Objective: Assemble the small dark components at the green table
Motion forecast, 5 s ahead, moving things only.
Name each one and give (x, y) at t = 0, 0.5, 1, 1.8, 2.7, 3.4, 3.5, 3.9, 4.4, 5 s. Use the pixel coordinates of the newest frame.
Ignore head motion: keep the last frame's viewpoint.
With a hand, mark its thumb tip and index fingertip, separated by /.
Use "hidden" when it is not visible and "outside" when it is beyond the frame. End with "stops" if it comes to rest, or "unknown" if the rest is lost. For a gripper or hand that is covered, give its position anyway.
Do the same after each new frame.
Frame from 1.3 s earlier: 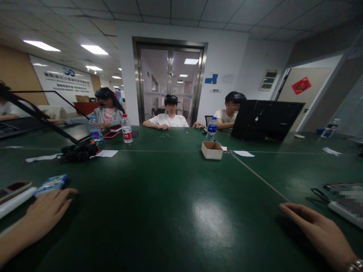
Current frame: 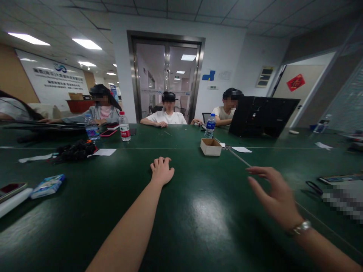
left hand: (172, 167)/(171, 161) (167, 171)/(168, 159) (168, 169)/(170, 159) (168, 162)/(167, 158) (168, 160)/(167, 159) (167, 157)/(166, 161) (166, 157)/(166, 161) (166, 157)/(166, 161) (167, 156)/(166, 156) (169, 159)/(167, 159)
right hand: (250, 179)/(249, 172) (170, 162)/(170, 161) (170, 167)/(170, 161) (172, 157)/(174, 159) (172, 159)/(174, 155) (172, 163)/(172, 157) (172, 164)/(171, 157) (171, 164)/(171, 157) (172, 160)/(173, 157) (172, 161)/(173, 158)

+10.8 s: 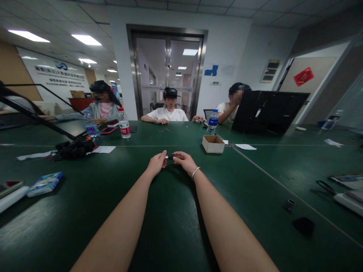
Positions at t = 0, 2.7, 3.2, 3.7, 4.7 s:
black plastic connector housing: (303, 226) hidden (169, 162) (173, 162) (175, 161)
small metal connector piece: (288, 204) hidden hidden (166, 163) (167, 162)
black plastic connector housing: (171, 157) hidden hidden hidden (13, 208)
small metal connector piece: (166, 157) hidden hidden hidden (34, 204)
right hand: (172, 159)/(173, 155) (194, 170)/(188, 169) (167, 166)/(165, 161) (169, 165)/(169, 162) (171, 167)/(171, 159)

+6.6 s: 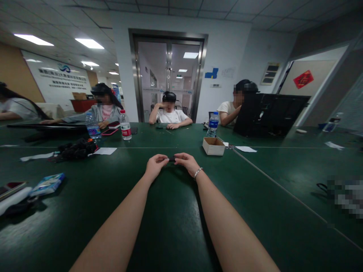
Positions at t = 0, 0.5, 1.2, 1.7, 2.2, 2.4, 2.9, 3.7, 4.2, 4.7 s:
left hand: (170, 161)/(167, 158) (167, 156)/(165, 161) (167, 156)/(165, 165) (170, 163)/(165, 161) (166, 155)/(166, 159) (169, 160)/(167, 159) (169, 158)/(166, 158) (166, 156)/(164, 167) (168, 156)/(166, 162) (170, 158)/(168, 161)

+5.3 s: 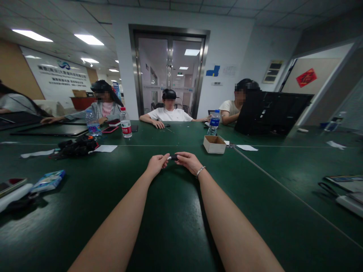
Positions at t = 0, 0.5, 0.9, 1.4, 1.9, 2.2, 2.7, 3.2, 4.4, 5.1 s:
left hand: (170, 154)/(167, 163) (171, 156)/(168, 159) (169, 155)/(168, 156) stops

